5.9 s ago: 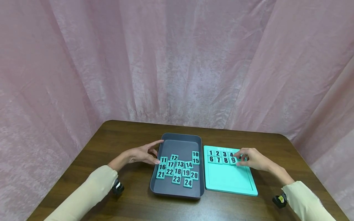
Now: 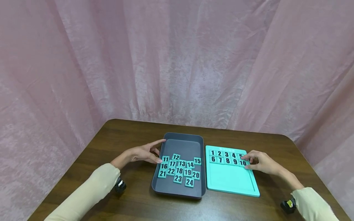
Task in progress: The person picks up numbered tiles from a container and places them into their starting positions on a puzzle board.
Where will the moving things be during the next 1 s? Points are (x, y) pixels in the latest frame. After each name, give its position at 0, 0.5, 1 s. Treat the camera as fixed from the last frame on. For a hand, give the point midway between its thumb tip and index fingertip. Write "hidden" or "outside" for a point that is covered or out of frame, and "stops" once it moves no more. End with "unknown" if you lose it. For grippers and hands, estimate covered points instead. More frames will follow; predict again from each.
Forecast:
right hand: (241, 163) (240, 161) (223, 149)

